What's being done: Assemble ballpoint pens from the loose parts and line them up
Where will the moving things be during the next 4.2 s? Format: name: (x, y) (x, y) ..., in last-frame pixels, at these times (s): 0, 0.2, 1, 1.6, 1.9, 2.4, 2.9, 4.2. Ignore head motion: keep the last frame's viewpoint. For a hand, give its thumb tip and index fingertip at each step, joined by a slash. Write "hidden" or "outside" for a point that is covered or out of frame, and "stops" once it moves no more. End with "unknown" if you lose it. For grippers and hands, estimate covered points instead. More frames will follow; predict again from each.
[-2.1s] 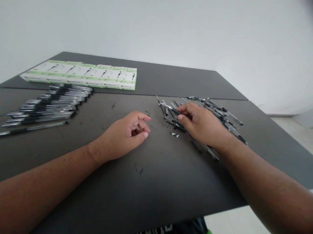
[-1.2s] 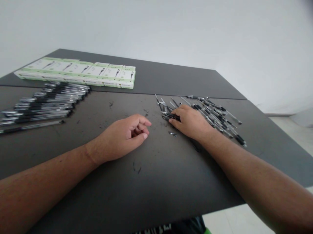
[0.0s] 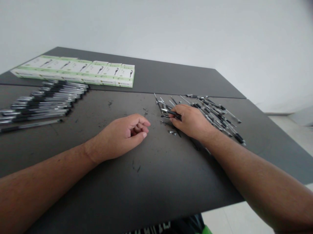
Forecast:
clear pen with black grip: (175, 115) (168, 125) (165, 134) (164, 126) (162, 129) (160, 131) (160, 133) (156, 132)
pen cap with black clip: (166, 117) (158, 128) (150, 131) (145, 123) (148, 127) (149, 130) (148, 132) (144, 131)
left hand: (146, 135)/(148, 127) (146, 136)/(150, 127) (145, 133)/(144, 132) (143, 126)/(141, 124) (145, 130)/(142, 127) (148, 135)/(145, 132) (148, 137)/(145, 135) (146, 135)/(146, 132)
right hand: (174, 119)/(171, 119) (167, 130)/(165, 129) (164, 137)/(161, 133) (170, 125)/(167, 128) (168, 128)/(165, 130) (168, 134)/(164, 133) (168, 135)/(164, 134) (166, 135)/(161, 135)

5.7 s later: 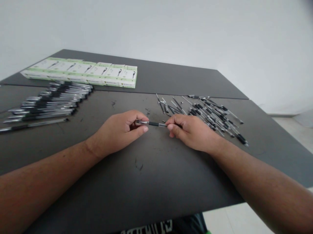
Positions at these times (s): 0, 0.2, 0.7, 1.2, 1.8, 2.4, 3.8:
clear pen with black grip: (156, 124) (155, 126) (153, 128) (87, 137) (16, 130) (13, 129) (38, 126)
pen cap with black clip: (143, 123) (143, 124) (138, 123) (64, 135) hidden hidden hidden
left hand: (145, 127)/(145, 123) (146, 127)/(144, 127) (141, 127)/(143, 124) (73, 137)/(78, 131) (6, 131)/(6, 132) (8, 129)/(12, 131) (152, 134)/(152, 134)
right hand: (169, 128)/(167, 130) (168, 130)/(166, 129) (171, 120)/(168, 118) (173, 120)/(171, 117) (172, 122)/(169, 119) (170, 123)/(168, 120) (205, 113)/(201, 113)

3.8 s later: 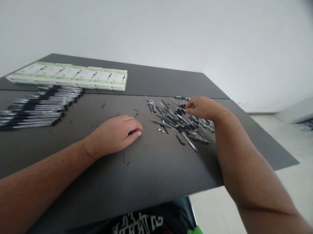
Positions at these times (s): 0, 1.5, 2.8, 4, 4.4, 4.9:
clear pen barrel with black grip: (188, 108) (181, 108) (176, 114) (168, 121) (163, 121) (160, 120)
thin ink refill: hidden hidden hidden (148, 125) (142, 119) (138, 116)
left hand: (140, 132)/(140, 133) (140, 136)/(140, 137) (140, 136)/(140, 138) (137, 129)/(137, 130) (133, 115)/(130, 114) (129, 109)/(127, 111)
right hand: (189, 112)/(186, 112) (181, 113)/(185, 116) (175, 117)/(178, 120) (158, 124)/(156, 124) stops

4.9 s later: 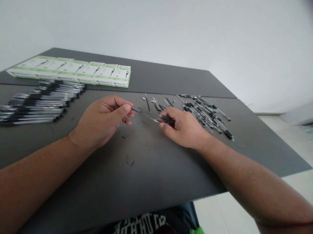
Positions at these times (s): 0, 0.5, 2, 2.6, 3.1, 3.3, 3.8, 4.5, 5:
clear pen barrel with black grip: (167, 119) (167, 115) (157, 127) (156, 127) (153, 129) stops
thin ink refill: (144, 115) (134, 103) (145, 126) hidden hidden hidden hidden hidden hidden
left hand: (135, 107)/(132, 108) (119, 93)/(120, 96) (147, 133)/(153, 123) (144, 130)/(142, 133) (142, 131)/(142, 134) stops
right hand: (163, 124)/(161, 122) (167, 116)/(164, 119) (160, 130)/(156, 131) (159, 131)/(153, 127) (159, 131)/(156, 129) (159, 132)/(156, 128) (158, 131)/(157, 130) stops

